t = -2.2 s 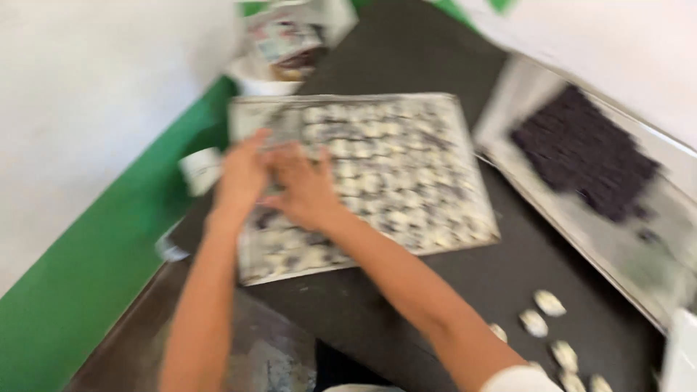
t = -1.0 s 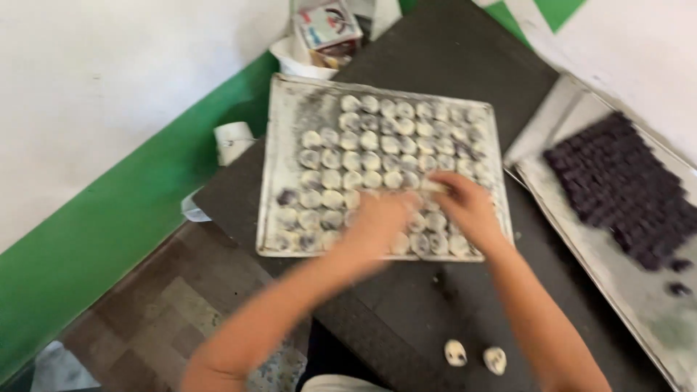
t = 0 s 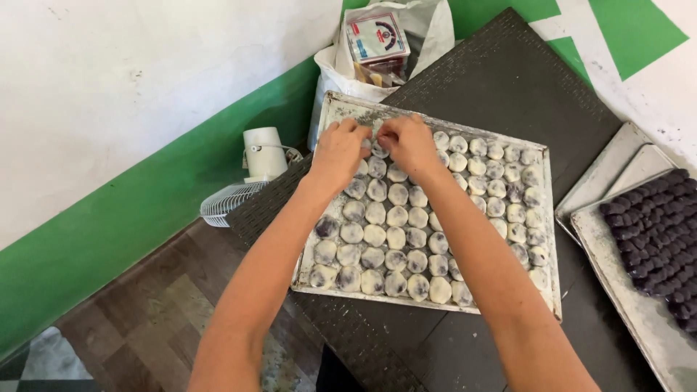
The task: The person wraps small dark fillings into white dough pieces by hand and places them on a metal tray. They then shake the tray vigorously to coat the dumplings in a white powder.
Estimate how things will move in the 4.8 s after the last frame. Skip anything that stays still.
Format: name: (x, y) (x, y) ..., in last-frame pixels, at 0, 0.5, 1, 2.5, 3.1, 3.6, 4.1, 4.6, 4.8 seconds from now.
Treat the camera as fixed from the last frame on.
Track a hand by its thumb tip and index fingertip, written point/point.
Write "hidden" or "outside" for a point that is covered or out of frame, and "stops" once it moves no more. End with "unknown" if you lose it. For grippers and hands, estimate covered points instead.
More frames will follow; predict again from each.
white filled dumpling: outside outside outside outside outside outside outside (515, 376) (488, 323)
white filled dumpling: outside outside outside outside outside outside outside outside (515, 368)
white filled dumpling: outside outside outside (381, 118) (384, 125) hidden hidden hidden (384, 132)
left hand: (370, 150)/(368, 138) (369, 140)/(373, 126) (438, 157)/(443, 130) (359, 110)/(362, 101) (372, 126)/(374, 112) (367, 120)/(374, 91) outside outside (486, 344)/(491, 331)
right hand: (379, 141)/(382, 136) (350, 163)/(372, 129) (375, 199)/(393, 155) (387, 109)/(383, 100) (380, 131)/(381, 116) (355, 166)/(371, 131) outside outside (526, 379)/(522, 356)

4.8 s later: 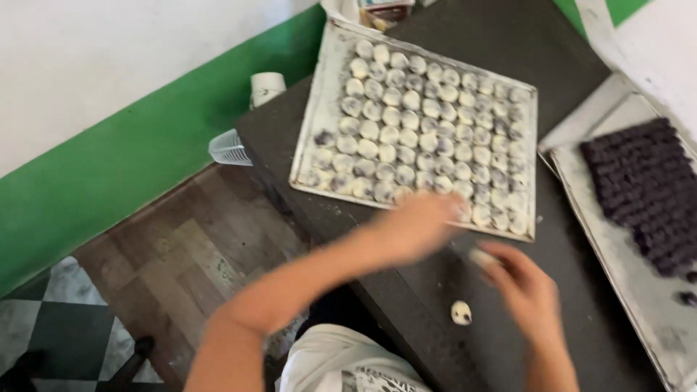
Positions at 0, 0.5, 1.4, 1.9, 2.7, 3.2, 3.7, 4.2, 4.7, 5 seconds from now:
white filled dumpling: outside outside outside outside outside outside (628, 390) (390, 122) (339, 84) (339, 84)
white filled dumpling: outside outside outside outside outside outside (459, 287) (375, 131) (319, 53) (329, 48)
white filled dumpling: (457, 207) (294, 94) (326, 87) hidden hidden hidden hidden (336, 102) stops
white filled dumpling: (481, 259) (329, 118) stops
left hand: (454, 224)/(460, 217) (300, 94)/(298, 84) (334, 81)/(333, 81) (322, 89)/(332, 74) (302, 112)/(310, 95) (516, 302)/(521, 305) outside (385, 135)/(391, 134) (319, 46)/(323, 42) (332, 43)/(333, 37)
right hand: (489, 266)/(488, 248) (329, 113)/(326, 95) (341, 117)/(354, 88) (302, 130)/(325, 89) (351, 182)/(378, 151) outside outside/(650, 389) (392, 129)/(396, 117) (330, 80)/(330, 71) (311, 106)/(334, 67)

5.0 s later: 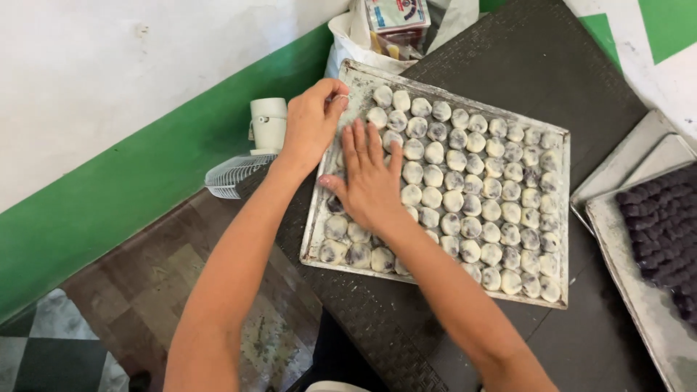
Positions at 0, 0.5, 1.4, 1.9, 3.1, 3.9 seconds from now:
white filled dumpling: outside outside outside (479, 391) hidden (360, 61)
white filled dumpling: (364, 109) (386, 63) stops
white filled dumpling: (341, 100) (363, 107) (346, 89) (339, 81) stops
left hand: (346, 99)/(347, 92) (363, 111)/(372, 91) (328, 107)/(333, 88) (327, 110)/(335, 101) (328, 115)/(334, 99) (327, 137)/(325, 121)
right hand: (322, 171)/(348, 125) (372, 133)/(382, 101) (346, 150)/(366, 108) outside/(504, 385) (351, 93)/(362, 65) (565, 281)/(567, 272)

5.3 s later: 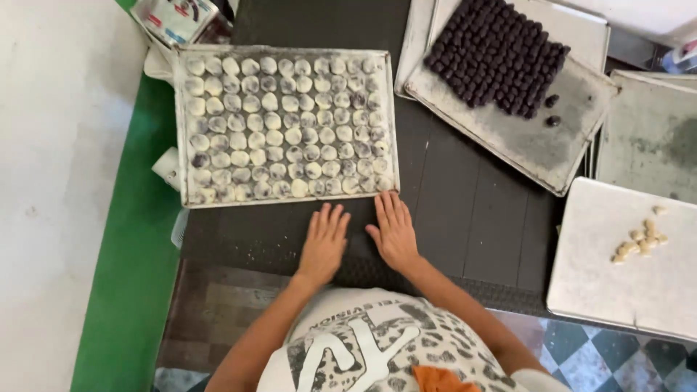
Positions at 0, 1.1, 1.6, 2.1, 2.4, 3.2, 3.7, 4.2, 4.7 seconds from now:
left hand: (346, 236)/(350, 212) (361, 182)/(355, 144) (358, 152)/(353, 120) (355, 123)/(350, 89) (359, 108)/(349, 75) (321, 169)/(311, 137) (294, 209)/(280, 184) (314, 212)/(306, 183) (307, 216)/(300, 184)
right hand: (367, 223)/(377, 194) (344, 183)/(359, 142) (343, 154)/(358, 113) (340, 127)/(355, 86) (338, 112)/(353, 72) (327, 84)/(344, 45) (314, 89)/(326, 50) (303, 223)/(310, 183) (297, 231)/(307, 186)

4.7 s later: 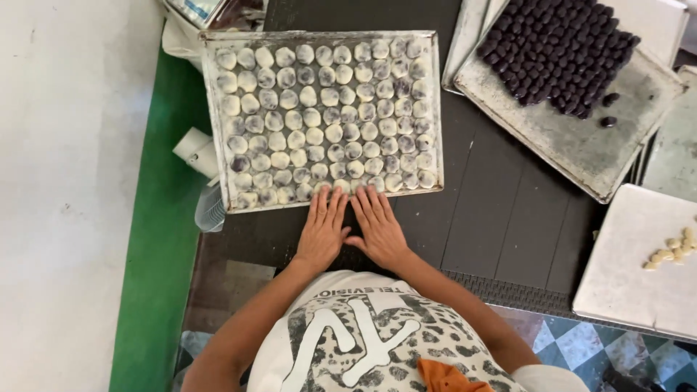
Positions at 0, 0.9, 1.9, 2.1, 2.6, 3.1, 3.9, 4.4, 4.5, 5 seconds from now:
left hand: (351, 227)/(347, 196) (345, 229)/(338, 198) (351, 188)/(346, 151) (350, 173)/(342, 136) (346, 145)/(339, 107) (341, 118)/(333, 82) (244, 146)/(223, 121) (228, 178)/(209, 156) stops
right hand: (342, 244)/(353, 197) (342, 234)/(355, 190) (332, 194)/(348, 147) (329, 182)/(346, 134) (327, 152)/(342, 102) (323, 122)/(339, 71) (314, 95)/(332, 44) (293, 88)/(305, 39) (290, 90)/(303, 40) (277, 100)/(287, 51)

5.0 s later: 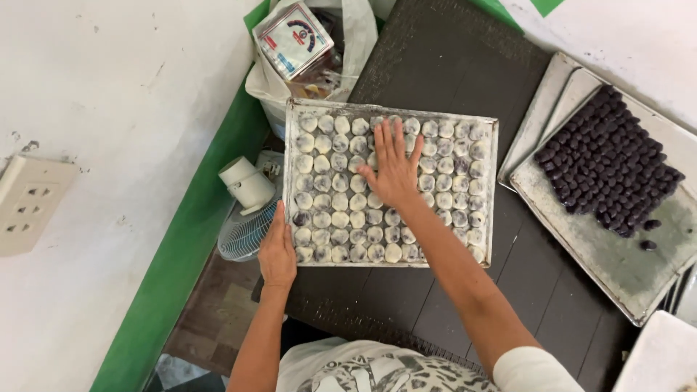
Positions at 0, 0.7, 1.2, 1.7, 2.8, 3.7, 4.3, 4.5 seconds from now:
left hand: (287, 228)/(280, 205) (288, 230)/(278, 207) (287, 231)/(280, 209) (288, 231)/(281, 209) (346, 278)/(337, 243) (338, 223)/(334, 184) (338, 182)/(342, 143) (339, 172)/(341, 133)
right hand: (355, 168)/(375, 129) (352, 242)/(371, 200) (353, 276)/(379, 233) (385, 275)/(408, 235) (327, 296)/(345, 245) (314, 230)/(336, 184) (318, 185)/(343, 144) (319, 179)/(344, 136)

